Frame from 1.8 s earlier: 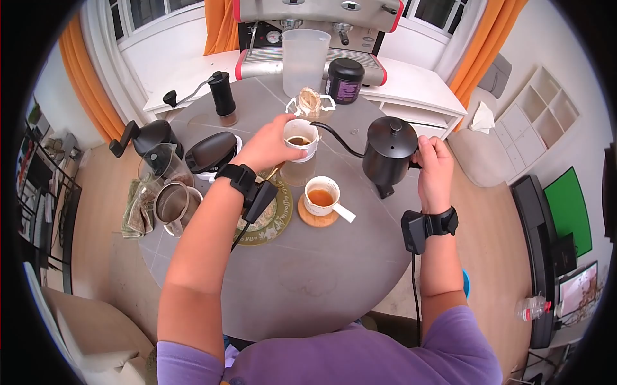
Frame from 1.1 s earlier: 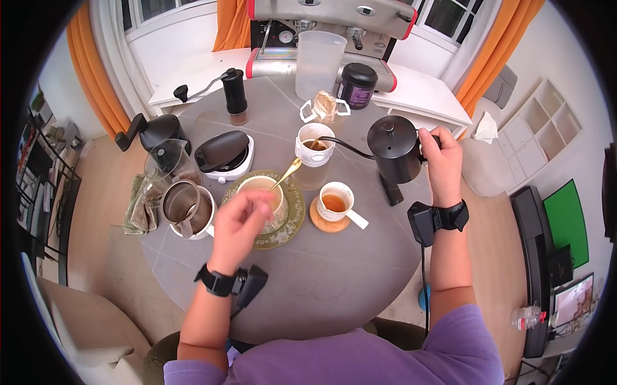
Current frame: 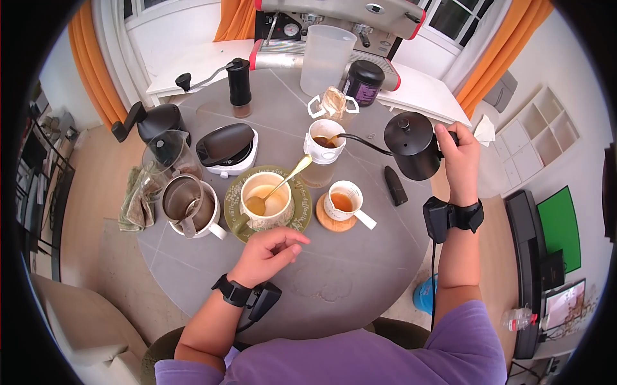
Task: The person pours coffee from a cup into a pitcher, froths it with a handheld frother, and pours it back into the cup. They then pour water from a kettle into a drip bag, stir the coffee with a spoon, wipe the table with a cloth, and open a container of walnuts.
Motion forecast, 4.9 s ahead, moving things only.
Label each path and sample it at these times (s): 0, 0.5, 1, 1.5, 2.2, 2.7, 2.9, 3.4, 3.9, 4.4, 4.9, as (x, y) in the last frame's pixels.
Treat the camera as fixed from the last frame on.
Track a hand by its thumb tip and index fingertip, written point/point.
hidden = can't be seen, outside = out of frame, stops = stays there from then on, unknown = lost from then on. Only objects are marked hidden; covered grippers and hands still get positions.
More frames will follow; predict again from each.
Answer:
black gooseneck kettle: (414, 145) (414, 150) (417, 146) (415, 146) (408, 152) stops
right hand: (436, 126)/(442, 142) (444, 133)/(442, 148) (452, 135)/(446, 147) (449, 129)/(445, 145) (436, 132)/(437, 149) unknown

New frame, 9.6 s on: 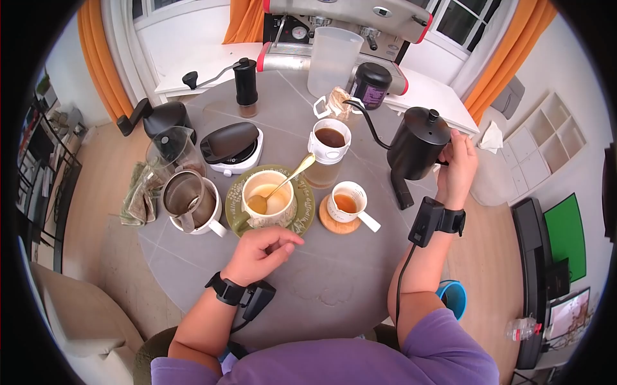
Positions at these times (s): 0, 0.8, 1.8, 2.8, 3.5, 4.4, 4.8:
black gooseneck kettle: (417, 143) (403, 186) (390, 187) stops
right hand: (455, 129)/(451, 145) (434, 182)/(427, 194) (417, 188)/(411, 200) (415, 187)/(406, 195) (417, 188)/(409, 199) stops

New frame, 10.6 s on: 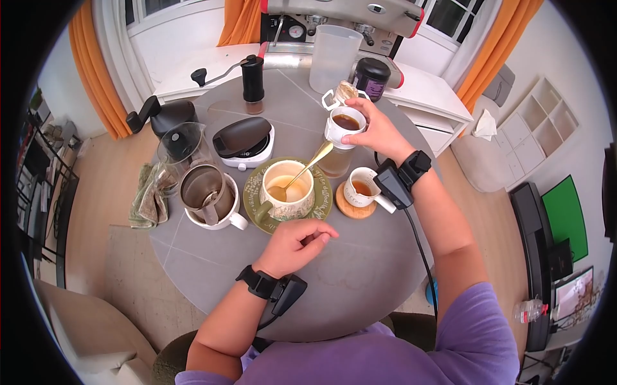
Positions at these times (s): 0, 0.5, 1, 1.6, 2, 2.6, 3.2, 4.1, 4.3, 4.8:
black jar with purple label: (370, 79) (370, 79) (370, 79) (370, 79) (370, 79) (370, 79) (368, 80) (409, 71) (425, 67) (334, 204)
right hand: (343, 142)/(346, 103) (343, 143)/(345, 105) (342, 145)/(343, 105) (402, 153)/(404, 138) (398, 172)/(405, 140) (396, 77)/(402, 60) (364, 79)/(373, 54) (418, 76)/(418, 39) (452, 86)/(433, 11) (402, 263)/(342, 85)

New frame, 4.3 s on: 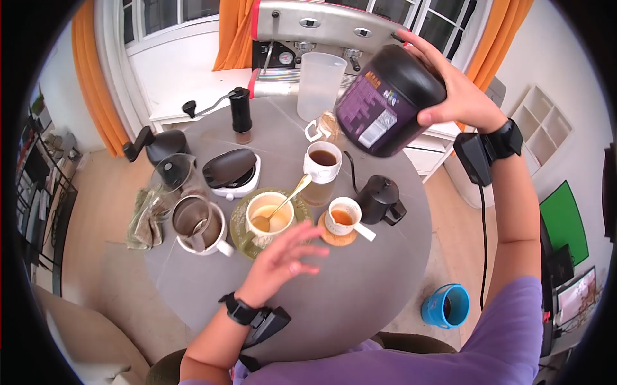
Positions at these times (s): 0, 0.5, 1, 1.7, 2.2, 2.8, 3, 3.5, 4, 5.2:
black jar with purple label: (389, 101) (294, 245) (272, 228) (270, 230) (277, 223) (273, 222) (266, 217) (270, 211) (267, 206) (256, 210)
left hand: (298, 264)/(310, 223) (222, 270)/(294, 228) (232, 290)/(275, 225) unknown
right hand: (418, 117)/(403, 38) (349, 296)/(296, 135) (328, 230)/(303, 133) (323, 211)/(297, 141) (322, 208)/(298, 142) (319, 209)/(298, 139) (299, 220)/(295, 140) (318, 198)/(295, 142) (329, 180)/(290, 167) (305, 186)/(272, 160)

